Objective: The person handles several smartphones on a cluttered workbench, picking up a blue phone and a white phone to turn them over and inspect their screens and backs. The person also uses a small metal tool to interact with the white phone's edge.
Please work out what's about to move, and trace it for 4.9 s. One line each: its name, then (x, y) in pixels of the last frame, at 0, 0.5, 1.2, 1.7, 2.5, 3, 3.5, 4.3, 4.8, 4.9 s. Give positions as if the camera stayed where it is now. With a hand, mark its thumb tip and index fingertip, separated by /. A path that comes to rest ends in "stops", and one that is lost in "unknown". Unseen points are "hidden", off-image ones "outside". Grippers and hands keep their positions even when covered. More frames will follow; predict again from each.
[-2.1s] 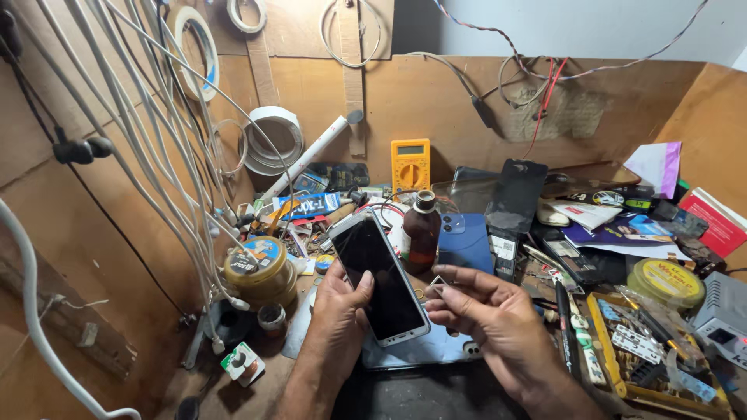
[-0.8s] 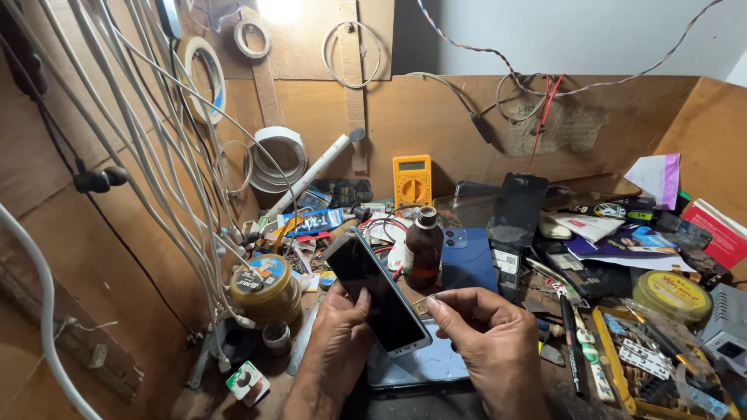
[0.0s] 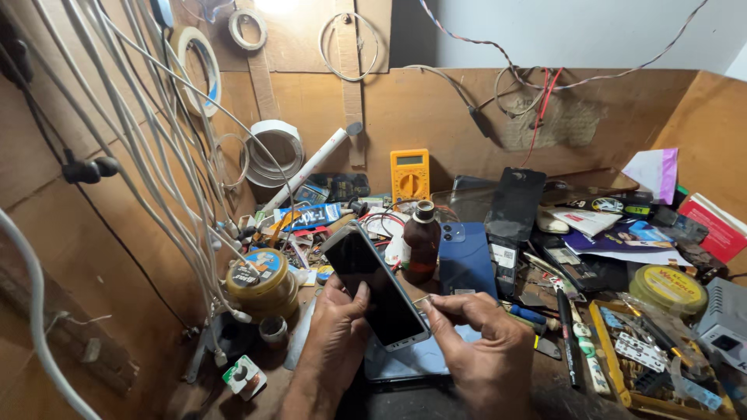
small SIM tray: (421, 301) (434, 291) hidden hidden hidden hidden hidden hidden (454, 320) (456, 318)
long SIM tray: hidden hidden (443, 334) (436, 321) (424, 297) (422, 304) (423, 308) hidden hidden hidden
right hand: (428, 308)/(431, 299) (443, 297)/(444, 281) (453, 311)/(458, 304) (436, 332)/(444, 319) (433, 297)/(432, 297) (421, 313)/(429, 291) (429, 315)/(429, 308) (426, 364)/(442, 339) (466, 312)/(460, 312) (474, 305)/(463, 310)

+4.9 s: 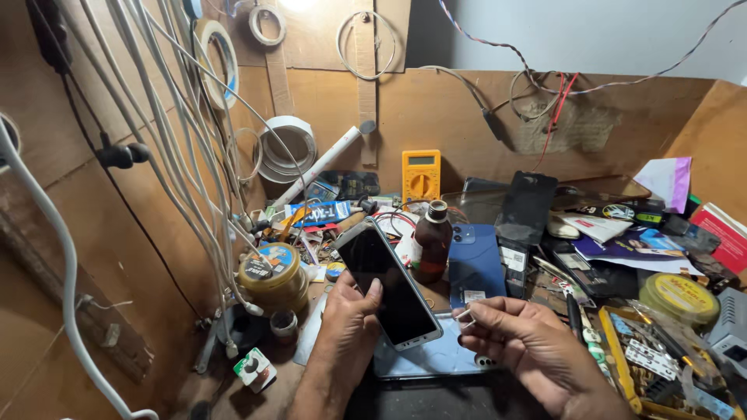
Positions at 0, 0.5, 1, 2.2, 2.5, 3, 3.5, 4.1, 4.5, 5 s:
small SIM tray: (465, 317) (467, 299) (448, 296) (432, 299) (431, 299) (439, 298) (434, 299) hidden hidden hidden
right hand: (483, 305)/(471, 310) (470, 314)/(461, 286) (454, 307)/(446, 285) (440, 310)/(440, 295) (437, 318)/(435, 290) (455, 303)/(446, 298) (445, 306)/(441, 296) (433, 313)/(437, 281) (418, 338)/(423, 304) (425, 327)/(443, 282)

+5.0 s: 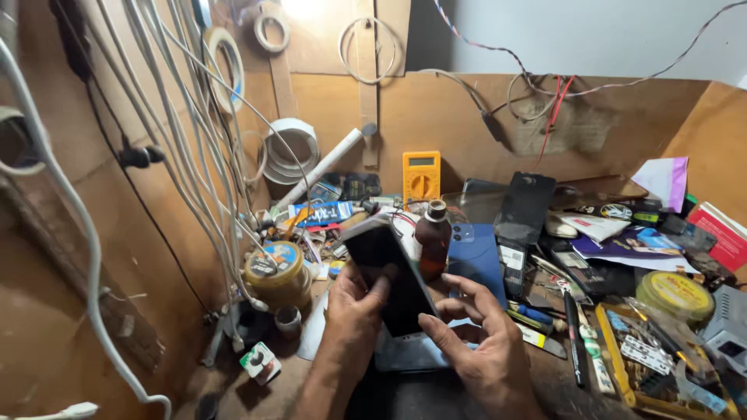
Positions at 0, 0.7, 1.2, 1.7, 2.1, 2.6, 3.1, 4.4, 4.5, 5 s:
white smartphone: (390, 278) (528, 280) (539, 262) (531, 268) (565, 251) (598, 273) (573, 281) (476, 283) (464, 297) (427, 305)
light blue phone case: (418, 352) (443, 349) (465, 313) (485, 326) (495, 291) (475, 295) (445, 330) (448, 317) (434, 305) (409, 297)
left hand: (387, 279)/(383, 251) (415, 362)/(397, 313) (442, 295)/(448, 285) (452, 274)/(487, 272) (451, 275)/(481, 278) (454, 320)/(447, 279) (414, 280)/(421, 279) (411, 257)/(463, 263) (409, 252)/(460, 263) (385, 242)/(436, 255)
right hand: (422, 321)/(440, 278) (538, 286)/(541, 274) (545, 266)/(605, 213) (537, 267)/(585, 218) (586, 250)/(584, 232) (621, 259)/(631, 246) (596, 262)/(600, 240) (482, 263)/(503, 211) (474, 275)/(495, 223) (432, 294)/(453, 234)

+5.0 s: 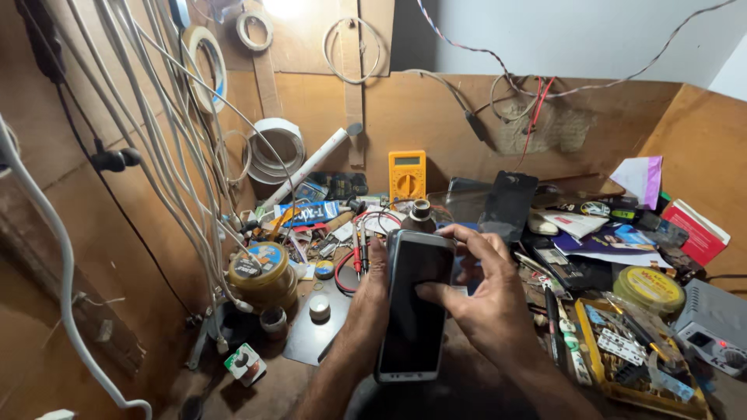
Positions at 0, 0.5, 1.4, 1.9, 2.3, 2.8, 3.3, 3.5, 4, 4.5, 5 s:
white smartphone: (416, 306) (390, 300) (376, 283) (349, 225) (336, 210) stops
light blue phone case: (391, 297) (390, 303) (374, 286) (349, 231) hidden hidden hidden hidden hidden hidden hidden
dark blue smartphone: (462, 251) (462, 251) (462, 251) (462, 251) (462, 251) (462, 251) (462, 260) (466, 253) (466, 255) (477, 254) (487, 266)
left hand: (373, 244)/(425, 256) (362, 242)/(377, 246) (334, 236)/(343, 232) (310, 249)/(311, 245) (333, 223)/(317, 215) (326, 201)/(334, 203) (392, 255)/(384, 241) (436, 291)/(429, 271) (437, 284)/(428, 271) (439, 284)/(437, 272) (427, 259)/(464, 271)
right hand: (420, 295)/(440, 235) (409, 241)/(401, 234) (398, 311)/(389, 302) (486, 263)/(456, 277) (489, 275)/(464, 284) (471, 259)/(480, 241) (480, 269)/(492, 266) (485, 261)/(492, 263) (483, 267)/(487, 282) (492, 265)/(488, 274) (512, 286)/(503, 290)

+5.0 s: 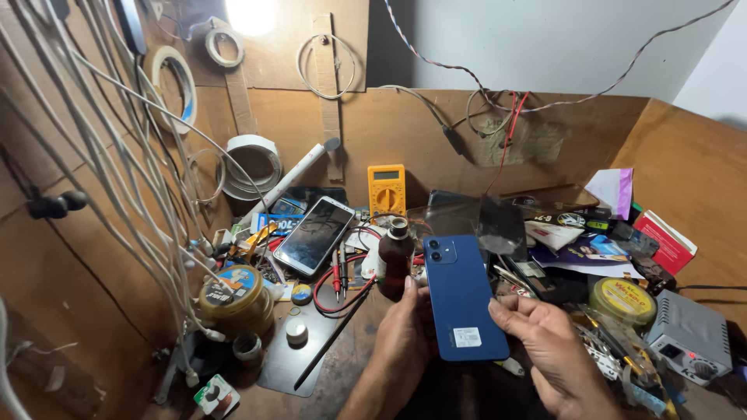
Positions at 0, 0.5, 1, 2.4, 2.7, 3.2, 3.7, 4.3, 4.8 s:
dark blue smartphone: (463, 297) (454, 333) (435, 339) (433, 348) (433, 348) (435, 352) (438, 351) (436, 345) (430, 336)
black phone display panel: (501, 228) (501, 228) (506, 245) (515, 246) (514, 246) (494, 262) (436, 232) stops
brown bottle: (396, 258) (396, 258) (396, 258) (396, 258) (396, 258) (396, 258) (396, 258) (439, 217) (490, 251)
left hand: (407, 281)/(445, 291) (403, 273)/(467, 291) (405, 278)/(463, 294) (404, 281)/(467, 312) (403, 280)/(467, 313) (402, 288)/(462, 319) (399, 289)/(458, 311) (402, 290)/(450, 304) (391, 288)/(437, 294)
right hand: (493, 306)/(485, 310) (495, 317)/(484, 337) (494, 284)/(492, 286) (474, 290)/(480, 287) (472, 290)/(476, 290) (480, 284)/(477, 293) (431, 275)/(451, 243) (421, 236)/(426, 212) (507, 265)/(473, 228)

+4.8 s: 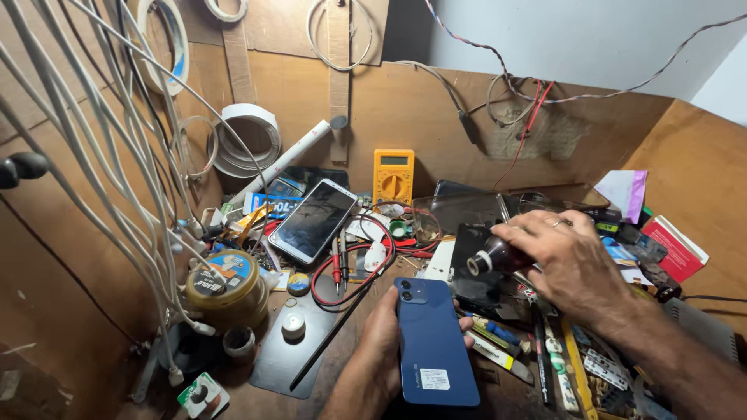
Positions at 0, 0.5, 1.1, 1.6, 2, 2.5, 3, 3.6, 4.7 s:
dark blue smartphone: (435, 342) (425, 331) (412, 310) (417, 310) (418, 317) (419, 320) stops
brown bottle: (508, 254) (478, 248) (451, 237) (454, 241) (459, 246) (460, 262) (462, 260) (460, 256) (536, 264)
left hand: (394, 286)/(445, 296) (385, 275)/(427, 284) (375, 260)/(411, 264) (378, 264)/(411, 267) (381, 266)/(414, 272) (389, 274)/(410, 277) stops
right hand: (526, 271)/(493, 228) (505, 245)/(473, 224) (476, 245)/(447, 213) (474, 252)/(451, 219) (479, 260)/(458, 228) (476, 251)/(466, 242) (479, 247)/(468, 235) (476, 244)/(468, 235) (514, 273)/(544, 263)

